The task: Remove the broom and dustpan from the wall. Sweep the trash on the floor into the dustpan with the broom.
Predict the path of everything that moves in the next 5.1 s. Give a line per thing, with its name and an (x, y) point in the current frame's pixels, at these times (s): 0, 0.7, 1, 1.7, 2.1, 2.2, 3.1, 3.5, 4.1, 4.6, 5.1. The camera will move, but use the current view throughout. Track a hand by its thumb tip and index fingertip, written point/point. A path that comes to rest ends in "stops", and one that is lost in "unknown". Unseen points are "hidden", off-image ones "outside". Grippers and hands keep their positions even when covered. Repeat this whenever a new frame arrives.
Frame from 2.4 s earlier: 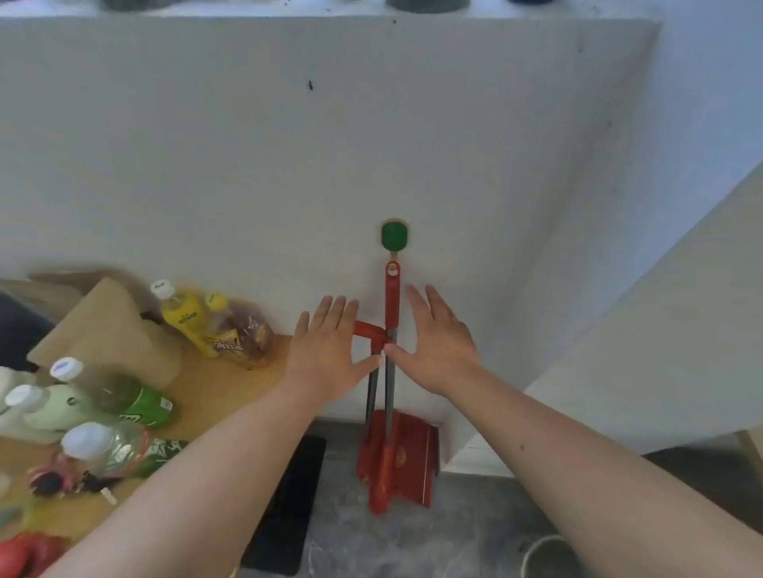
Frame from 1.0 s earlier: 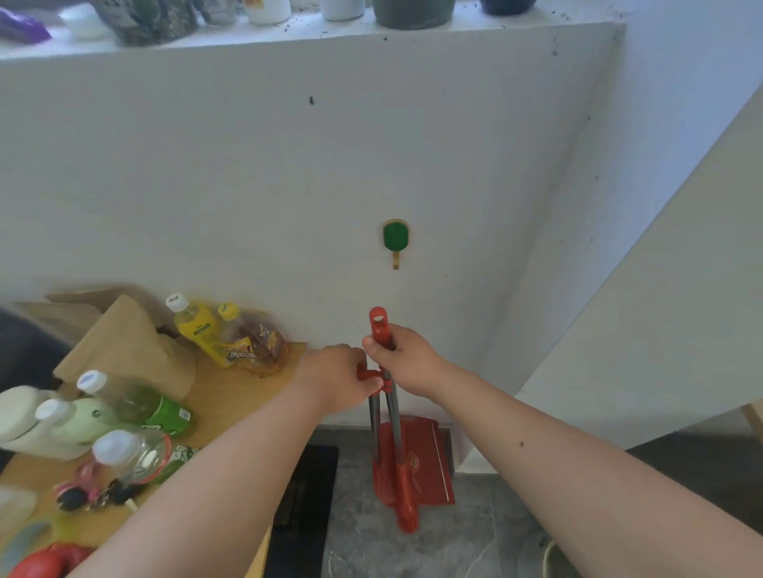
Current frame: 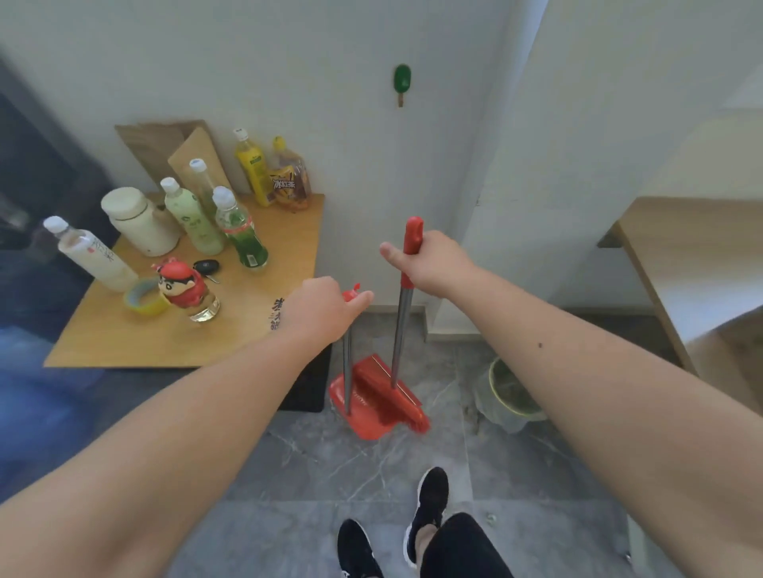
red broom: (396, 364) outside outside outside outside outside outside outside outside outside outside
red long-handled dustpan: (364, 403) outside outside outside outside outside outside outside outside outside outside
left hand: (369, 292)/(336, 315) (426, 563)/outside outside outside outside outside outside outside outside outside outside
right hand: (379, 243)/(410, 277) (489, 541)/(488, 547) outside outside outside outside outside outside outside outside outside

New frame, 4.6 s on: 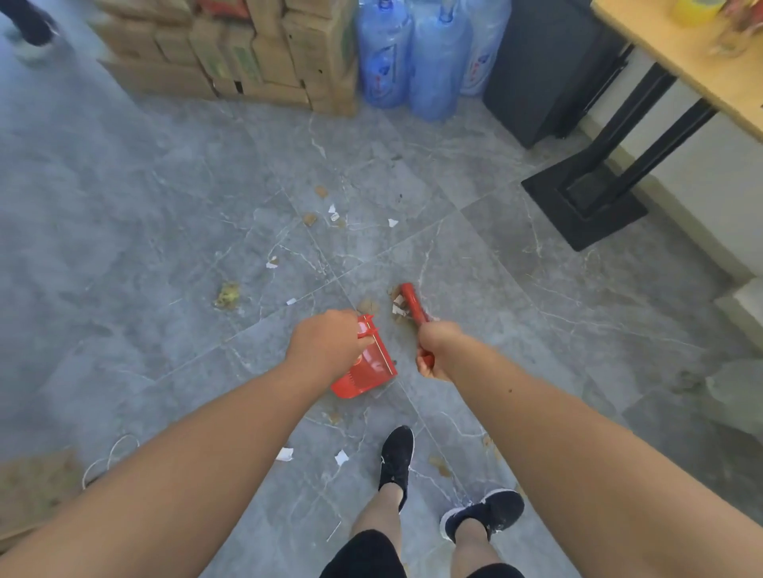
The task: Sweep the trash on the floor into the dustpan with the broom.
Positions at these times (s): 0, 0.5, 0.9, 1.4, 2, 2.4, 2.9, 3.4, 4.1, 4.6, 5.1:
red broom: (416, 310) (457, 322) (596, 383) outside outside outside outside outside (464, 448) (361, 391) (403, 391)
red long-handled dustpan: (366, 365) (401, 363) (524, 398) outside outside outside outside outside (364, 450) (280, 423) (317, 427)
paper and cardboard scraps: (444, 465) (444, 465) (444, 465) outside outside outside outside outside (382, 365) (334, 348) (379, 301)
left hand: (373, 333)/(347, 329) (423, 324)/(398, 317) (566, 367)/(534, 349) outside/(747, 560) outside outside outside outside/(598, 564) (391, 416)/(377, 397) (309, 382)/(283, 380) (353, 386)/(326, 376)
right hand: (426, 340)/(418, 333) (482, 351)/(479, 343) (621, 438)/(622, 427) outside outside outside outside outside (439, 486)/(450, 461) (358, 427)/(356, 417) (407, 445)/(407, 428)

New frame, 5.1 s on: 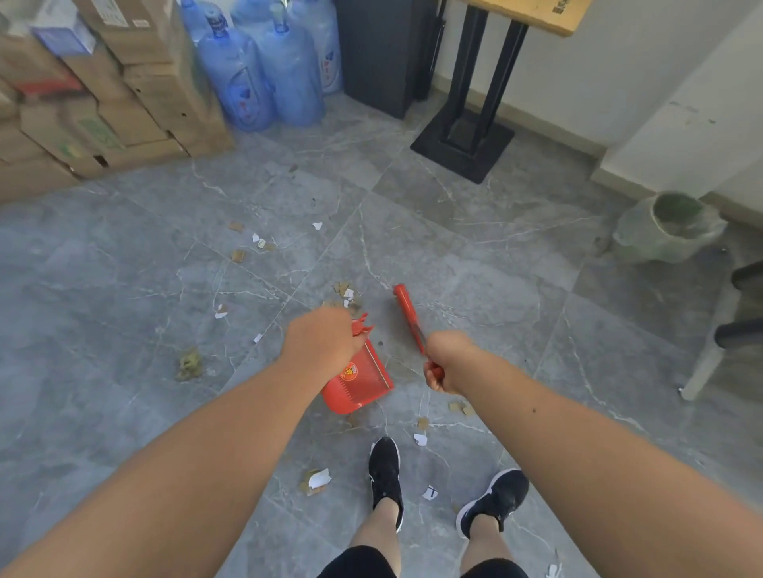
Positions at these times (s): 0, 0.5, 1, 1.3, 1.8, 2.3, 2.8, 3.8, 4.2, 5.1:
red broom: (411, 317) (464, 305) (387, 311) (377, 313) (502, 339) outside outside outside outside (377, 439)
red long-handled dustpan: (358, 377) (415, 344) (376, 357) (357, 361) (464, 376) (682, 577) outside outside outside (297, 473)
left hand: (371, 326)/(344, 333) (418, 310)/(391, 310) (383, 312)/(361, 315) (368, 308)/(348, 309) (486, 340)/(460, 338) (729, 566)/(702, 530) outside outside outside/(546, 548) (307, 431)/(286, 432)
right hand: (437, 355)/(429, 346) (470, 345)/(462, 344) (413, 335)/(404, 333) (412, 337)/(404, 333) (531, 386)/(529, 377) outside outside outside outside (369, 478)/(359, 461)

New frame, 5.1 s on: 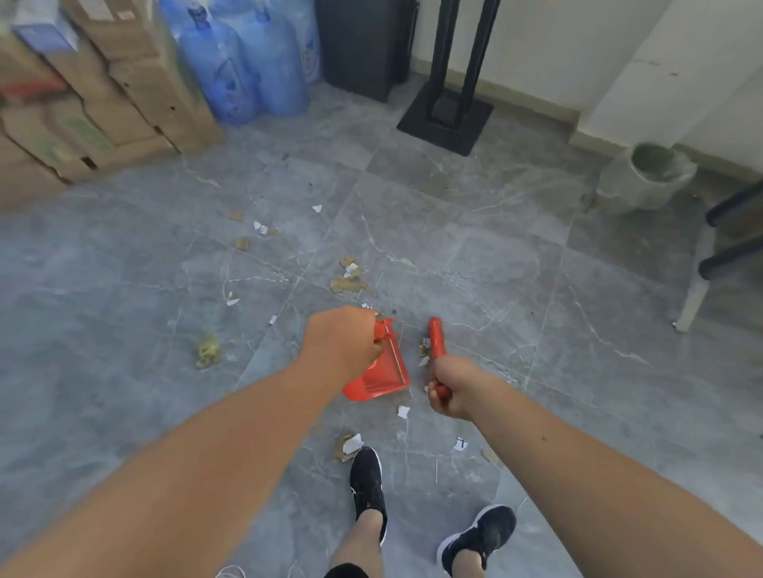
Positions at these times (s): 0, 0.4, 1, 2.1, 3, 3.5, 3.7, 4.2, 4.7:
red broom: (438, 346) (361, 335) (341, 331) outside outside outside outside (635, 571) (515, 502)
red long-handled dustpan: (379, 368) (320, 363) (294, 358) outside outside outside outside outside (409, 505)
paper and cardboard scraps: (351, 284) (325, 298) (314, 287) (350, 300) stops
left hand: (382, 331)/(364, 332) (318, 323)/(301, 325) (296, 309)/(279, 310) outside outside outside outside (589, 528)/(567, 517) (417, 460)/(400, 445)
right hand: (436, 380)/(423, 368) (372, 356)/(356, 349) (385, 356)/(374, 351) outside outside outside outside outside (506, 540)/(506, 522)

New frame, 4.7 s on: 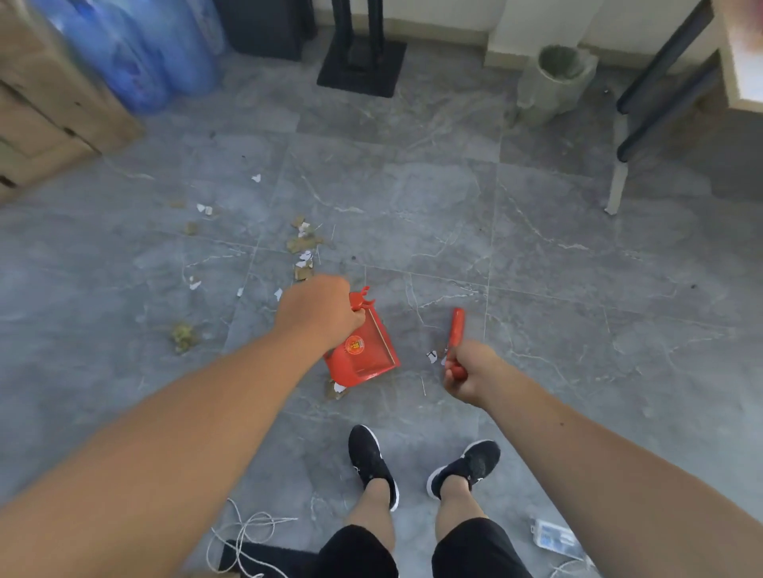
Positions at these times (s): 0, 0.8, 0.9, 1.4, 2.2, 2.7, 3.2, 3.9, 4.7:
red broom: (455, 336) (303, 317) (284, 316) (264, 293) (458, 325) (419, 327) (299, 304) (343, 300) (329, 250)
red long-handled dustpan: (360, 347) (235, 338) (219, 335) (200, 315) (397, 323) (369, 347) (246, 358) (250, 360) (280, 294)
paper and cardboard scraps: (304, 250) (304, 250) (304, 250) (222, 257) (303, 247) (303, 247) (255, 272) (306, 261) (306, 261)
left hand: (358, 309)/(343, 304) (224, 299)/(202, 305) (207, 298)/(184, 304) (191, 277)/(165, 286) (397, 282)/(374, 281) (359, 301)/(336, 300) (240, 320)/(214, 327) (211, 315)/(185, 320) (241, 257)/(215, 264)
right hand: (454, 368)/(451, 353) (307, 331)/(299, 318) (293, 327)/(284, 311) (304, 299)/(297, 293) (488, 345)/(477, 335) (422, 353)/(417, 341) (344, 323)/(342, 315) (378, 299)/(377, 294) (362, 234)/(353, 235)

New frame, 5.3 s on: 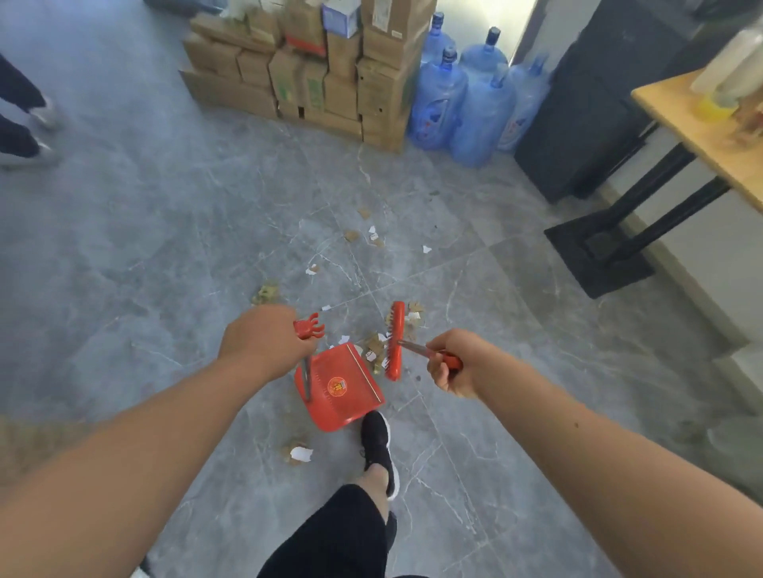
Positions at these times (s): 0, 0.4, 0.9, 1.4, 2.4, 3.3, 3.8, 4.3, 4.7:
red broom: (399, 342) (404, 252) (451, 174) (489, 115) (441, 166) (402, 231) (404, 140) (414, 79) (402, 76)
red long-handled dustpan: (339, 386) (355, 304) (408, 197) (462, 121) (440, 173) (404, 252) (412, 164) (415, 87) (411, 84)
left hand: (314, 338)/(292, 341) (327, 257)/(309, 261) (391, 169)/(375, 172) (446, 110)/(434, 121) (422, 172)/(422, 176) (385, 250)/(385, 264) (395, 162)/(395, 178) (400, 86)/(397, 98) (399, 91)/(400, 98)
right hand: (429, 357)/(428, 356) (435, 259)/(430, 257) (471, 175)/(465, 172) (507, 127)/(505, 120) (466, 184)/(456, 186) (427, 226)/(421, 225) (431, 148)/(425, 143) (435, 85)/(433, 76) (428, 93)/(424, 85)

